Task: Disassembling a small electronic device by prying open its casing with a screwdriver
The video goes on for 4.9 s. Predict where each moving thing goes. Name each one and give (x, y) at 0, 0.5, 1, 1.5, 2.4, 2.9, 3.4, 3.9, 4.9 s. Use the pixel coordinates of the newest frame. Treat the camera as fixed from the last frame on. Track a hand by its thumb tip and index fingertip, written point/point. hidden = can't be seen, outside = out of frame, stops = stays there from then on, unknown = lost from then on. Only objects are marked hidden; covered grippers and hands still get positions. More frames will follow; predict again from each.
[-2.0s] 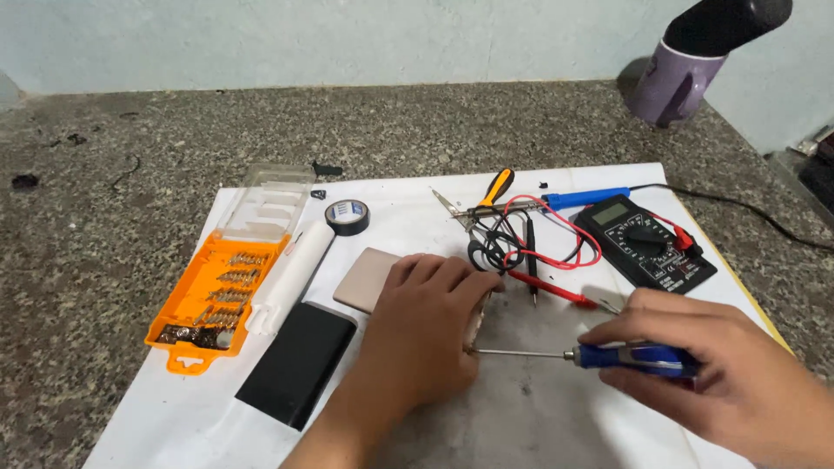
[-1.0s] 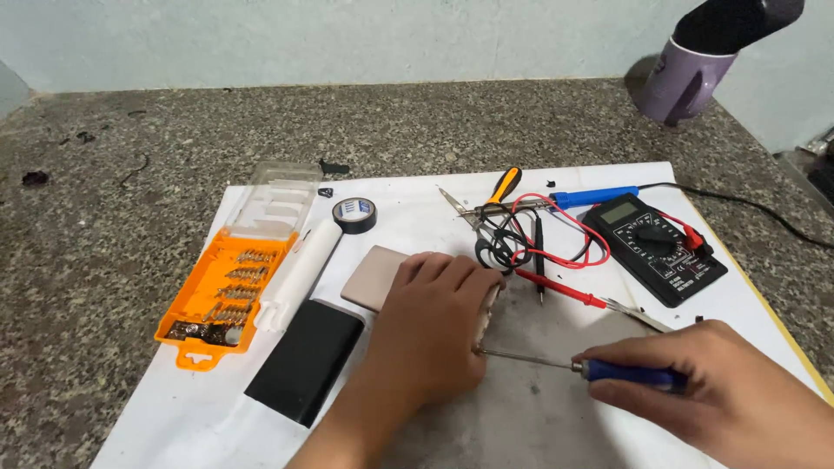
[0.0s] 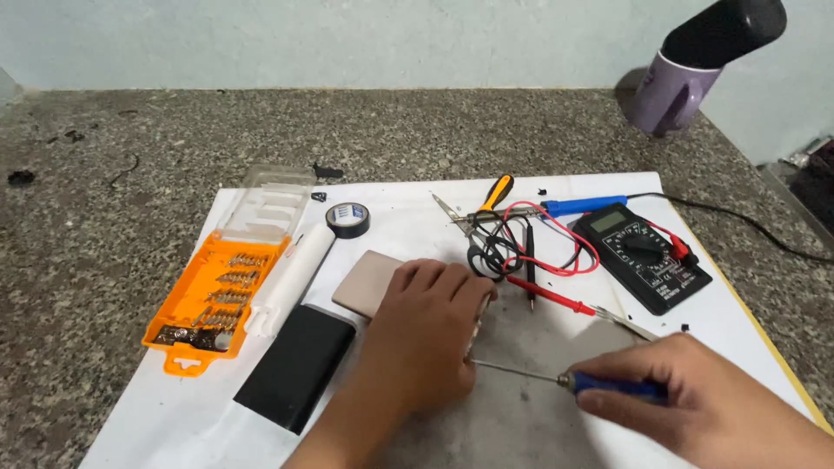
blue-handled screwdriver: (576, 382) (580, 358) (581, 373) (578, 379) (575, 379) (580, 365) stops
right hand: (575, 401)/(578, 415) (589, 380)/(579, 343) (602, 363)/(566, 330) (589, 349)/(593, 406) (580, 345)/(608, 389) (590, 352)/(595, 347) (602, 351)/(605, 350) (586, 347)/(588, 345) (604, 350)/(598, 342)

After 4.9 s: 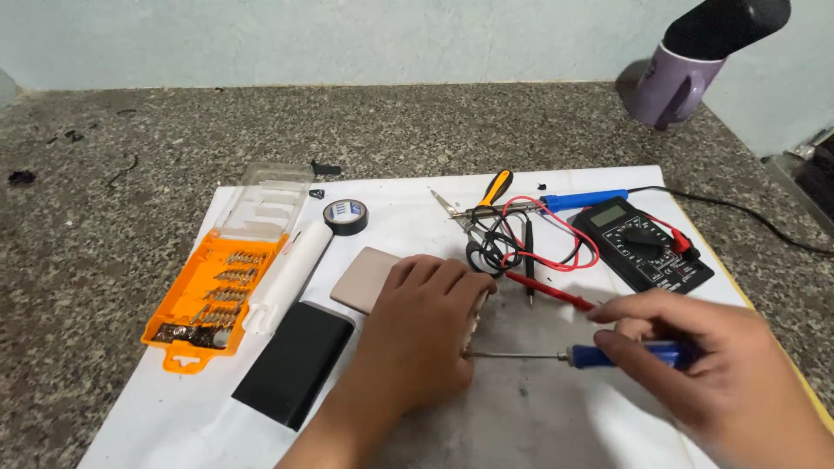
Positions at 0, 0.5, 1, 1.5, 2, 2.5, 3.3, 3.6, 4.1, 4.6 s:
right hand: (601, 345)/(596, 337) (605, 334)/(598, 327) (581, 362)/(582, 348) (601, 351)/(583, 301) (593, 331)/(602, 391) (599, 333)/(591, 350) (611, 326)/(575, 332) (606, 357)/(582, 337) (611, 357)/(580, 328) (624, 339)/(573, 332)

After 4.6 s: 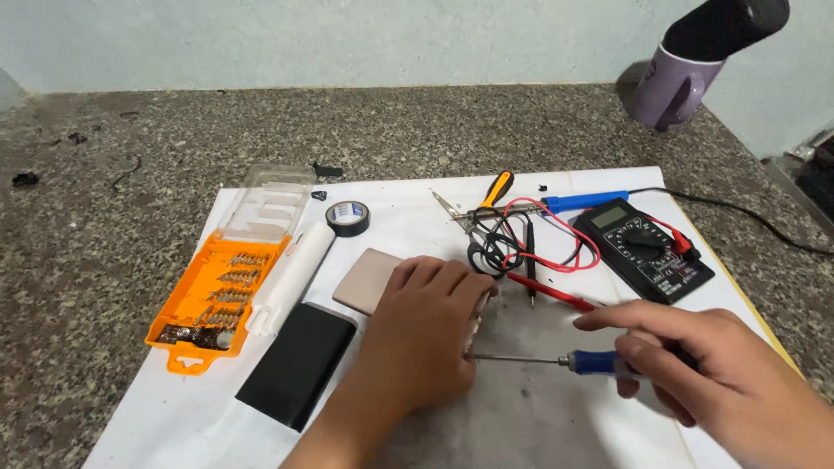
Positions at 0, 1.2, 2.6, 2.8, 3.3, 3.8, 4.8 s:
blue-handled screwdriver: (580, 361) (579, 348) (577, 359) (581, 346) (580, 339) (580, 342) (582, 368)
left hand: (459, 355)/(491, 290) (464, 343)/(492, 288) (464, 356)/(492, 289) (461, 347)/(492, 287) (464, 353)/(492, 286) (464, 337)/(493, 292) (462, 352)/(493, 291)
right hand: (626, 339)/(575, 332) (606, 356)/(587, 314) (608, 325)/(568, 339) (598, 354)/(607, 349) (619, 343)/(610, 329) (618, 349)/(596, 336) (608, 391)/(578, 353)

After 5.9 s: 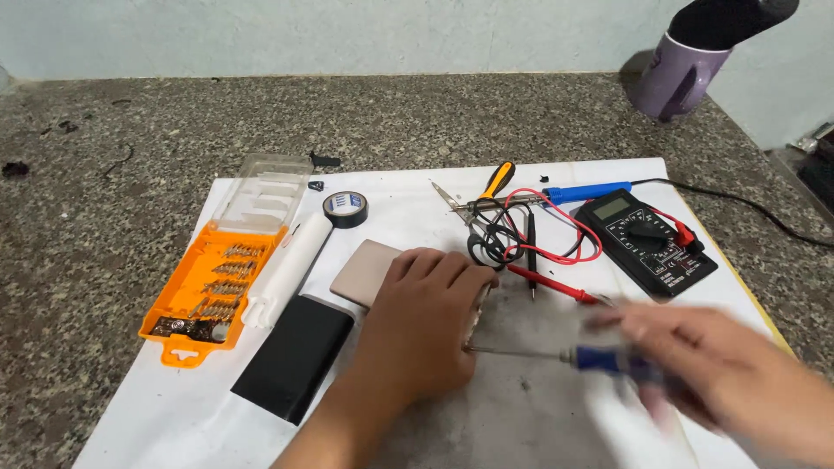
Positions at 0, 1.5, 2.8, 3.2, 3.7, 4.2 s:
right hand: (625, 323)/(573, 326) (630, 359)/(603, 325) (621, 338)/(670, 415) (610, 350)/(597, 349) (596, 360)/(601, 357) (600, 360)/(612, 360)

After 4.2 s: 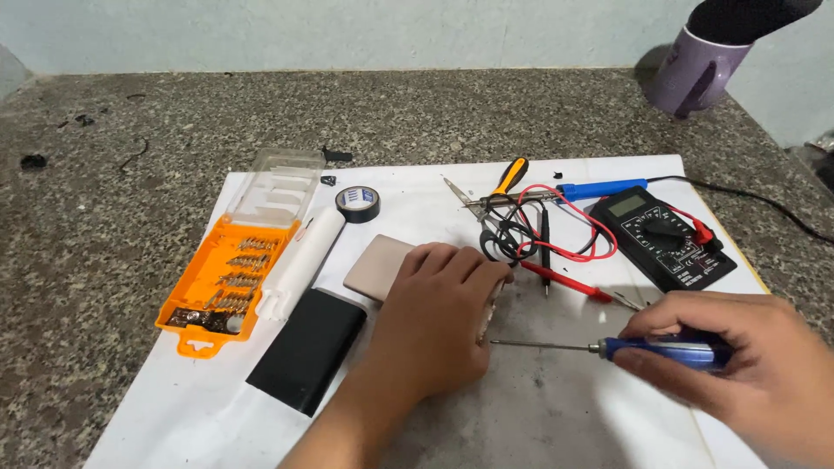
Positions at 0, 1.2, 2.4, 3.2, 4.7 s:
blue-handled screwdriver: (609, 348) (599, 352) (597, 352) (596, 370) (601, 338)
right hand: (616, 358)/(628, 358) (609, 367)/(613, 364) (626, 334)/(602, 327) (621, 338)/(587, 391) (677, 317)/(640, 316)

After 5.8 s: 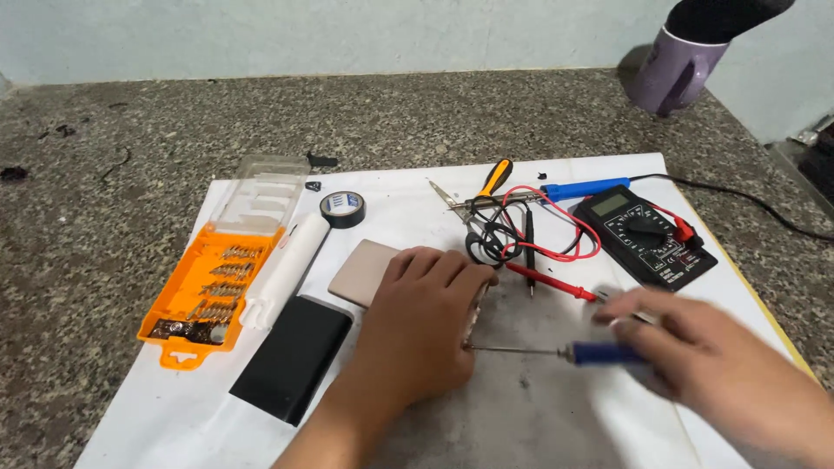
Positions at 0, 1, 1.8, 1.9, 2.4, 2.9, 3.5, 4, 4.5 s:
right hand: (621, 324)/(591, 327) (593, 319)/(586, 352) (599, 338)/(593, 315) (609, 310)/(599, 371) (616, 304)/(600, 358) (624, 322)/(601, 366) (648, 316)/(615, 306) (610, 342)/(602, 324) (643, 307)/(618, 303)

